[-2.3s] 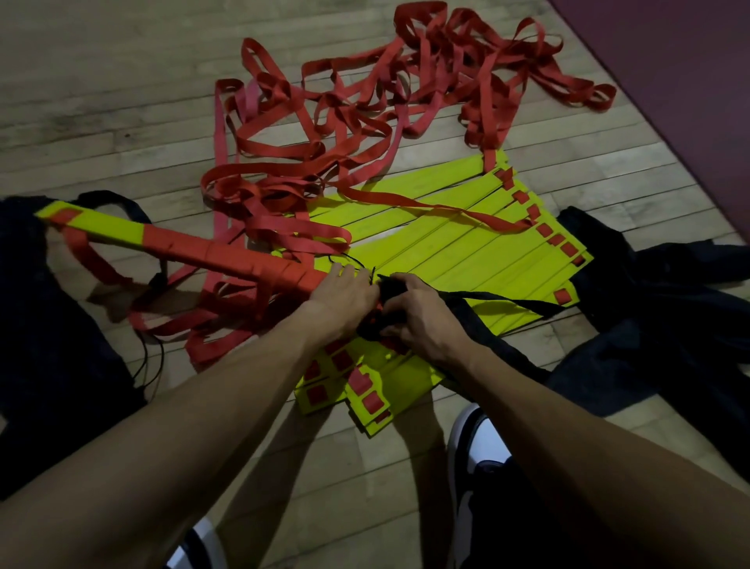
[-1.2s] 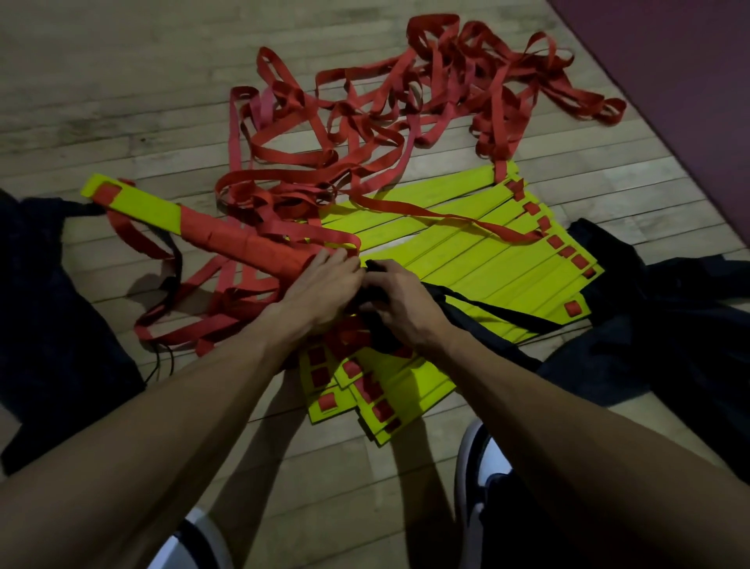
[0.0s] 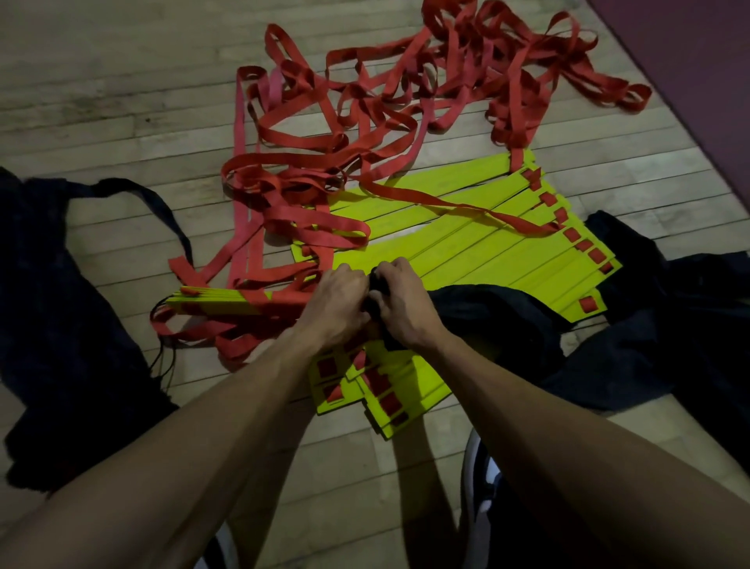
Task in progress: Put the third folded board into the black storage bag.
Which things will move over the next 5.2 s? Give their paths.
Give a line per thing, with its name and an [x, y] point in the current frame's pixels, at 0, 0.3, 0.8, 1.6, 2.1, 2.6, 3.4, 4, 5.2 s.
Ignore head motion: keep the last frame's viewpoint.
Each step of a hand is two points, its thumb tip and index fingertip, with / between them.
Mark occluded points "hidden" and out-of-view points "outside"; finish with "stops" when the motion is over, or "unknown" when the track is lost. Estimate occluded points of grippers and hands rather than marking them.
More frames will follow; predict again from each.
folded yellow board bundle wrapped in red strap: [328, 305] [342, 312] [359, 315] [364, 286] [363, 285] [370, 289] hidden hidden hidden
black storage bag with strap: [510, 323] [507, 322] [505, 313] [509, 286] [505, 285] [508, 250] [446, 188] [462, 199] [420, 173]
left hand: [367, 307]/[360, 291] [337, 333]/[334, 287] [370, 323]/[355, 295] [351, 299]/[342, 270] [333, 302]/[343, 238] [365, 306]/[376, 253] [359, 292]/[344, 255] [374, 275]/[375, 277] [314, 260]/[326, 258]
right hand: [369, 292]/[374, 288] [364, 292]/[368, 282] [360, 289]/[368, 280] [396, 276]/[394, 264] [394, 275]/[387, 269] [408, 301]/[387, 250] [373, 290]/[365, 279] [397, 283]/[405, 281] [367, 272]/[368, 271]

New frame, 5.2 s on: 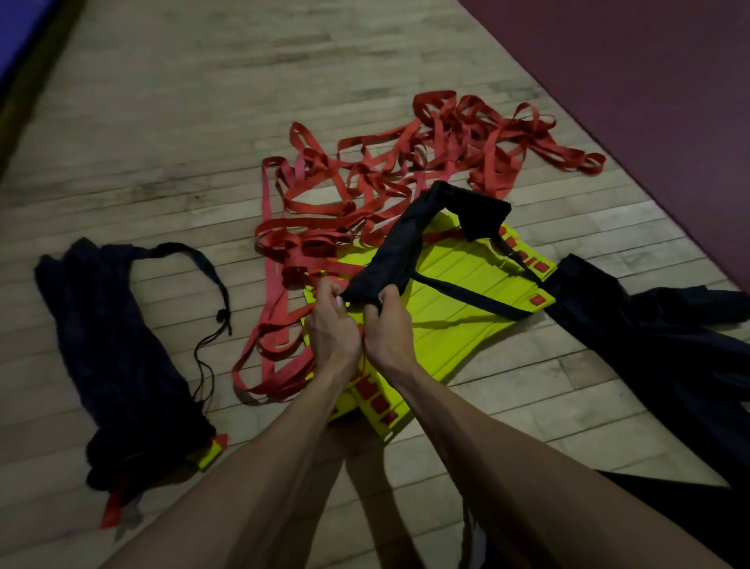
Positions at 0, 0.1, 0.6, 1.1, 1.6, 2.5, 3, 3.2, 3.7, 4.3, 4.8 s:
black storage bag with strap: [408, 232] [385, 230] [375, 236] [399, 242] [399, 230] [473, 222] [510, 256] [458, 226] [378, 232] [363, 239] [354, 237]
left hand: [331, 298]/[340, 296] [307, 300]/[316, 298] [327, 300]/[332, 299] [363, 326]/[365, 326] [412, 284]/[391, 307] [451, 305]/[440, 293] [499, 321]/[495, 319] [465, 288]/[462, 289] [391, 289]/[415, 300] [382, 318]/[391, 329] [355, 301]/[355, 317]
right hand: [371, 306]/[372, 306] [350, 307]/[351, 305] [360, 309]/[368, 325] [389, 332]/[400, 324] [388, 328]/[399, 312] [483, 319]/[486, 313] [516, 325]/[539, 323] [480, 275]/[459, 292] [414, 289]/[401, 304] [392, 299]/[394, 302] [377, 319]/[375, 318]

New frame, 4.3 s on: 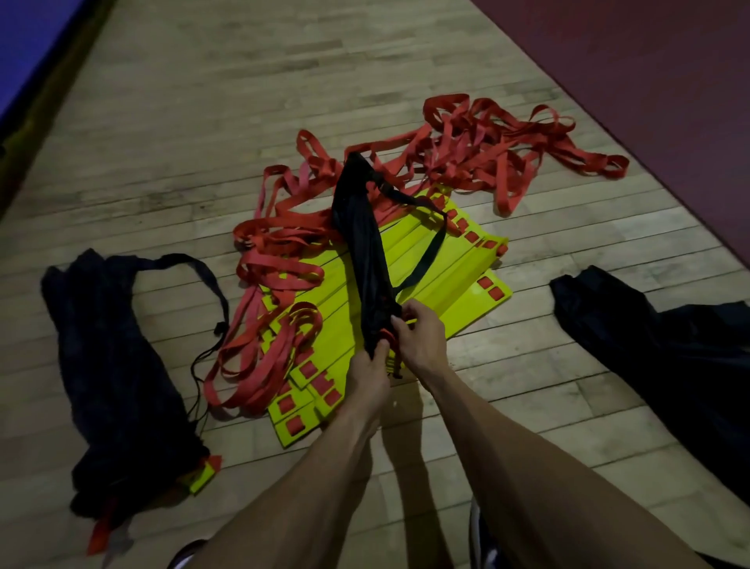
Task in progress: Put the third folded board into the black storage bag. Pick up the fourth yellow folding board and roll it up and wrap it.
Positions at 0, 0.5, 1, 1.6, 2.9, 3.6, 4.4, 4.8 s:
black storage bag with strap: [366, 252] [357, 250] [363, 257] [339, 276] [66, 402] [56, 439] stops
yellow slatted folding board with loose red straps: [393, 293] [393, 293] [393, 293] [393, 293] [393, 293] [393, 293] [390, 309] [407, 330]
left hand: [383, 337]/[393, 349] [356, 318]/[356, 334] [378, 308]/[399, 335] [319, 318]/[312, 322] [41, 475]/[52, 477] [173, 374]/[173, 367] [362, 392]/[361, 391] [375, 432]/[376, 422]
right hand: [394, 316]/[396, 321] [377, 339]/[375, 338] [383, 333]/[384, 355] [335, 313]/[348, 315] [57, 464]/[69, 473] [193, 365]/[205, 354] [382, 338]/[415, 338] [419, 361]/[456, 375]

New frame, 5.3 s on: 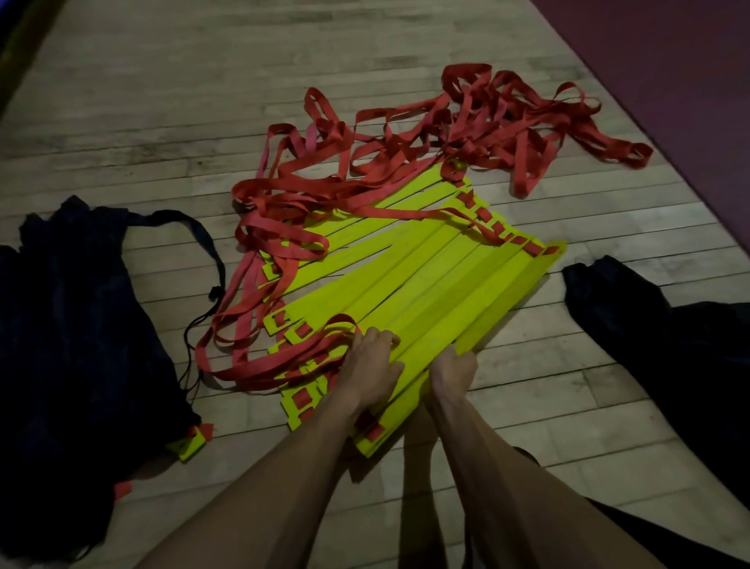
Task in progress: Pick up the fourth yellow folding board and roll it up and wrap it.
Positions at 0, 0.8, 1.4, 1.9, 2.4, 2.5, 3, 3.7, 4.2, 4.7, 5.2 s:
yellow slatted folding board with loose red straps: [428, 311] [429, 320] [429, 324] [436, 327] [423, 331] [418, 334] [418, 336] [414, 338] [403, 341] [397, 338] [392, 339]
left hand: [402, 361]/[396, 338] [377, 357]/[386, 341] [404, 370]/[393, 359] [422, 366]/[422, 354] [417, 368]/[396, 353] [409, 367]/[399, 374] [413, 369]/[399, 352] [382, 373]/[357, 346] [356, 366]/[360, 361] [386, 355]/[383, 343] [392, 342]/[367, 340]
right hand: [452, 350]/[453, 355] [456, 353]/[471, 341] [446, 353]/[468, 340] [444, 334]/[465, 352] [422, 336]/[433, 347] [421, 335]/[430, 352] [428, 337]/[420, 353] [424, 354]/[420, 358] [414, 342]/[420, 342] [396, 327]/[396, 338] [403, 324]/[424, 337]

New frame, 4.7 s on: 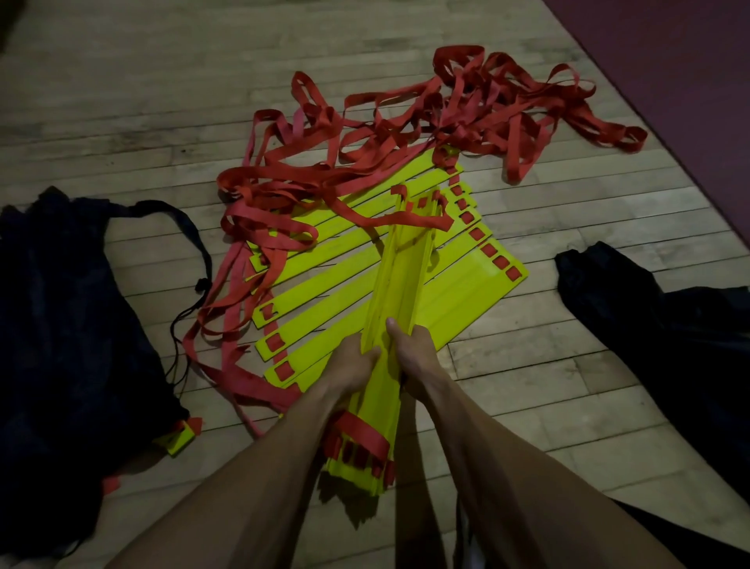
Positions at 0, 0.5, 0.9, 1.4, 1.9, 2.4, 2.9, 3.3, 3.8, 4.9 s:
yellow slatted folding board with loose red straps: [389, 328] [384, 330] [383, 329] [377, 331] [374, 333] [376, 330] [381, 329] [384, 332] [388, 329] [375, 316]
left hand: [376, 346]/[373, 334] [382, 333]/[357, 330] [380, 319]/[375, 312] [369, 321]/[372, 336] [351, 308]/[356, 312] [371, 329]/[368, 329] [368, 314]/[376, 321] [384, 323]/[381, 327] [395, 371]/[391, 379] [355, 401]/[342, 406]
right hand: [386, 317]/[387, 328] [393, 314]/[415, 326] [393, 304]/[399, 321] [377, 313]/[379, 326] [378, 309]/[379, 324] [379, 303]/[371, 322] [368, 301]/[377, 330] [386, 293]/[387, 323] [374, 302]/[375, 327] [364, 361]/[372, 374]

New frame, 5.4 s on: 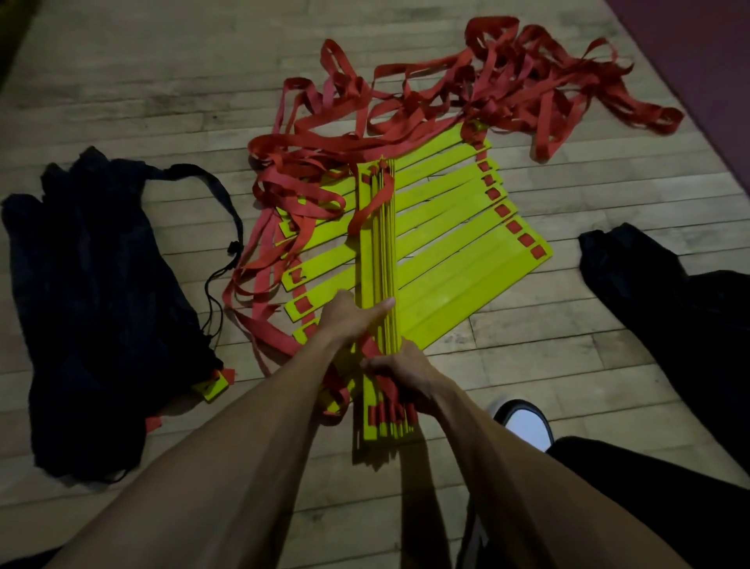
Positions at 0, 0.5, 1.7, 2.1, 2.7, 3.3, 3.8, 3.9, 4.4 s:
yellow slatted folding board with loose red straps: [377, 293] [382, 311] [377, 272] [371, 262] [378, 272] [392, 284] [393, 284] [396, 279] [380, 269]
left hand: [393, 299]/[365, 303] [394, 287]/[369, 308] [408, 225]/[366, 228] [396, 233]/[361, 240] [383, 236]/[349, 241] [371, 269]/[344, 217] [367, 236]/[348, 253] [374, 253]/[358, 260] [356, 219]/[343, 226]
right hand: [359, 370]/[371, 358] [360, 357]/[365, 350] [359, 302]/[372, 272] [341, 276]/[371, 248] [360, 266]/[387, 229] [349, 261]/[387, 235] [354, 254]/[375, 241] [369, 252]/[371, 250] [358, 241]/[357, 236]

